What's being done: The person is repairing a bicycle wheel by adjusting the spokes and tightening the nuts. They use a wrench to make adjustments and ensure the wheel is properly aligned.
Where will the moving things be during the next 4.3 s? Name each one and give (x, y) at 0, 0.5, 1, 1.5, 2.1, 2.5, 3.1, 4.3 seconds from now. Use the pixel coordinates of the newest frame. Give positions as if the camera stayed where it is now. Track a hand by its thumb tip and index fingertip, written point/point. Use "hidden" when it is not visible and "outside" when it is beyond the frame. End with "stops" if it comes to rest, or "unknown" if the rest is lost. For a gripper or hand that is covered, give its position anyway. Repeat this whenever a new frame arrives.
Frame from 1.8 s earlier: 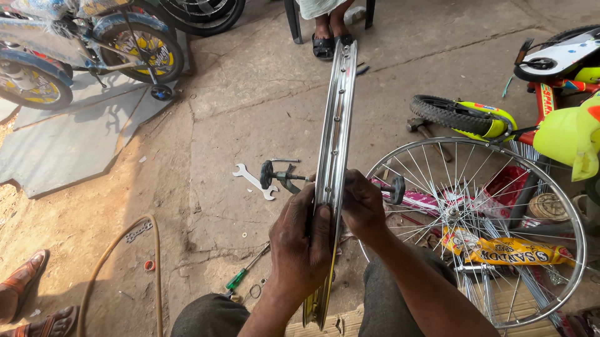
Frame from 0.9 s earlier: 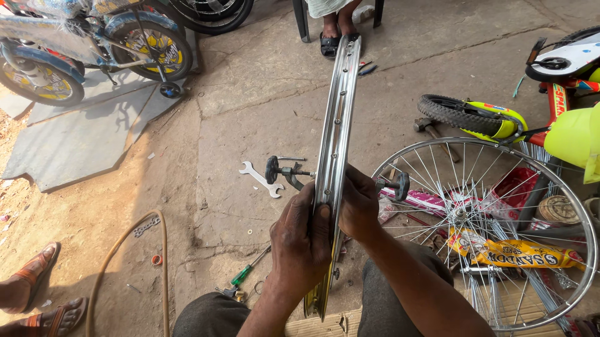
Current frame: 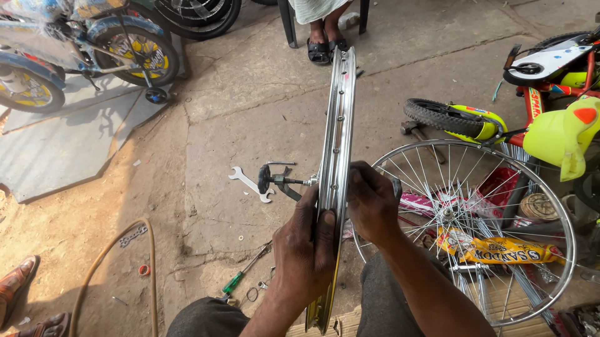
chrome spoked bicycle wheel: (334, 184) (330, 184) (326, 186) (326, 184) (329, 181) (325, 187) (326, 186) (315, 195)
small round metal spoke wrench: hidden hidden hidden hidden (350, 196) (348, 200) (344, 209) (363, 173)
left hand: (328, 212)/(315, 183) (321, 216)/(316, 187) (320, 210)/(309, 182) (322, 212)/(312, 187) (323, 214)/(316, 190) (322, 207)/(313, 187) (322, 209)/(321, 184) (288, 276)/(285, 280)
right hand: (354, 174)/(340, 174) (344, 198)/(337, 182) (336, 201)/(332, 185) (342, 186)/(324, 177) (328, 187)/(340, 194) (344, 203)/(327, 190) (319, 210)/(330, 204) (362, 170)/(364, 173)

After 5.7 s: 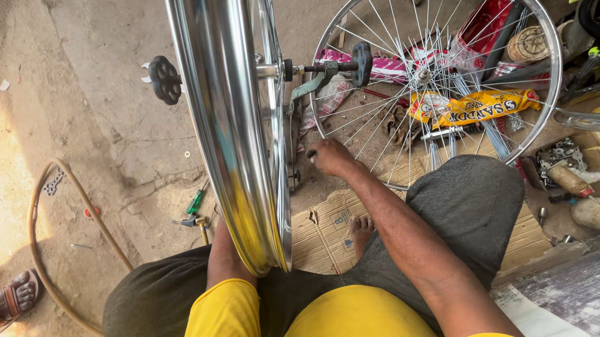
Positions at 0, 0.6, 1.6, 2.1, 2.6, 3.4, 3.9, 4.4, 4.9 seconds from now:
chrome spoked bicycle wheel: (234, 84) (229, 83) (269, 88) (277, 85) (281, 84) (281, 85) (281, 85) (283, 84) (290, 84)
left hand: (248, 141)/(260, 146) (246, 140)/(260, 145) (280, 215)/(277, 209) (289, 209)/(283, 198) (286, 210)/(283, 196) stops
right hand: (316, 160)/(311, 158) (321, 163)/(316, 161) (294, 153)/(301, 147) (293, 141)/(296, 146) (294, 143)/(297, 141) (295, 139)/(296, 141) (295, 143)/(297, 142) (294, 143)/(296, 143) (295, 137)/(294, 138)

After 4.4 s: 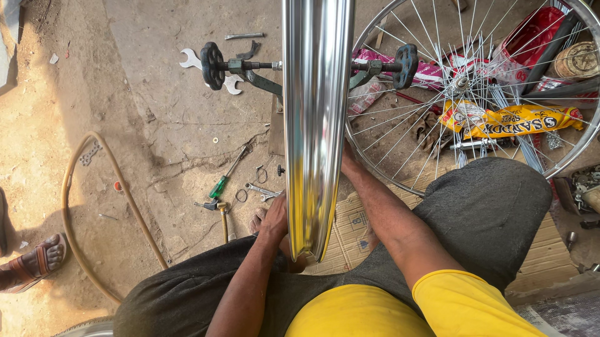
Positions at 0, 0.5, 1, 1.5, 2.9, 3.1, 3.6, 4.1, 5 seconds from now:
chrome spoked bicycle wheel: (316, 80) (323, 79) (341, 74) (357, 82) (310, 86) (313, 86) (305, 84) (316, 86) (287, 81)
left hand: (309, 209)/(306, 190) (307, 206)/(305, 188) (293, 201)/(299, 179) (305, 210)/(304, 189) (300, 188)/(297, 180) (299, 179)/(302, 179) (296, 194)/(297, 190) (299, 192)/(299, 190) (291, 180)/(296, 179)
right hand: (320, 139)/(322, 139) (322, 133)/(320, 135) (324, 138)/(323, 136) (309, 153)/(310, 145) (318, 145)/(320, 147) (318, 145)/(321, 148) (321, 144)/(324, 150) (322, 146)/(323, 143) (334, 159)/(323, 146)

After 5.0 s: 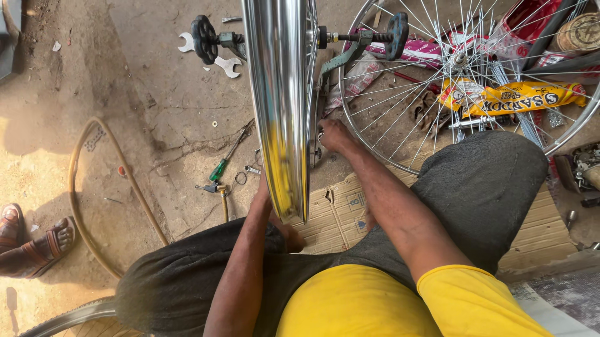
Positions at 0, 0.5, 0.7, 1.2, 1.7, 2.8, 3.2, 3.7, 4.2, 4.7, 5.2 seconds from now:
chrome spoked bicycle wheel: (281, 58) (298, 60) (292, 79) (266, 132) (250, 118) (233, 120) (218, 129) (228, 144) (234, 160) (249, 134) (226, 139)
small round metal spoke wrench: (321, 135) (326, 139) hidden hidden hidden hidden hidden (276, 195) (304, 109) (310, 94) hidden
left hand: (285, 158)/(290, 157) (289, 186)/(293, 191) (250, 204)/(283, 196) (264, 192)/(261, 145) (238, 176)/(227, 106) (218, 220)/(199, 141) (207, 226)/(190, 150) (216, 229)/(195, 155) (232, 240)/(226, 168) (250, 231)/(245, 193) (229, 232)/(234, 214)
right hand: (329, 139)/(318, 127) (331, 145)/(323, 134) (304, 123)/(303, 115) (288, 142)/(290, 131) (294, 144)/(283, 119) (221, 185)/(232, 169) (258, 171)/(228, 126) (219, 176)/(240, 168) (329, 127)/(327, 114) (288, 83)/(277, 48) (269, 66)/(254, 21)

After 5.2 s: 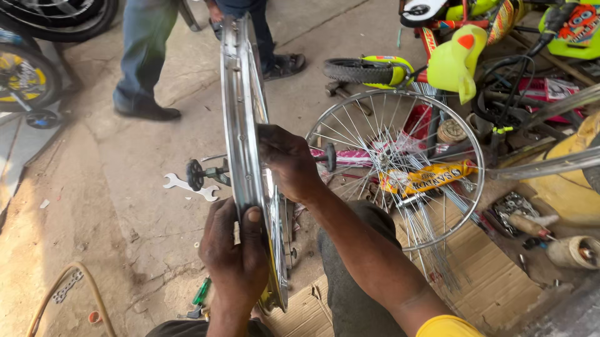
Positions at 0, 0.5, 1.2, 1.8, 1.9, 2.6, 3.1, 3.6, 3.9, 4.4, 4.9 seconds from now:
small round metal spoke wrench: hidden hidden hidden (288, 141) (274, 162) hidden hidden hidden hidden (269, 200) (273, 171)
left hand: (253, 206)/(252, 205) (251, 209)/(251, 206) (258, 210)/(255, 203) (248, 203)/(243, 182) (247, 203)/(242, 182) (248, 199)/(233, 170) (247, 199)/(230, 169) (242, 198)/(227, 169) (244, 202)/(229, 171) (245, 205)/(231, 174) (250, 205)/(247, 190)
right hand: (260, 150)/(252, 132) (248, 157)/(231, 128) (232, 146)/(247, 141) (292, 151)/(295, 143) (282, 170)/(283, 160) (268, 194)/(265, 177) (266, 193)/(259, 178) (258, 199)/(250, 181) (262, 212)/(241, 172) (240, 199)/(257, 194) (282, 186)/(285, 180)

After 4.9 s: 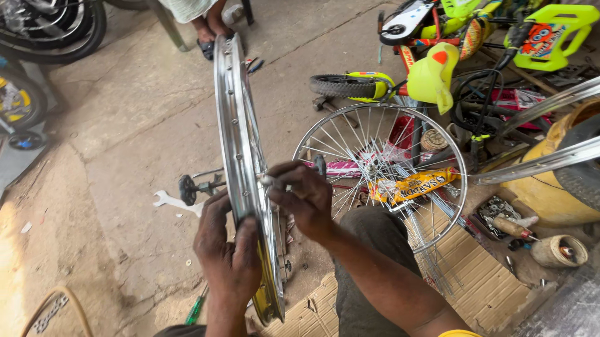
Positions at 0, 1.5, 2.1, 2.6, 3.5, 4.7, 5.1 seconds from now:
left hand: (248, 212)/(243, 198) (249, 209)/(238, 188) (246, 208)/(235, 185) (247, 212)/(236, 184) (240, 203)/(239, 182) (249, 210)/(237, 185) (240, 207)/(243, 185)
right hand: (275, 194)/(278, 187) (271, 178)/(265, 172) (267, 207)/(260, 196) (275, 200)/(263, 195) (272, 212)/(270, 197) (256, 194)/(256, 207) (273, 211)/(252, 201)

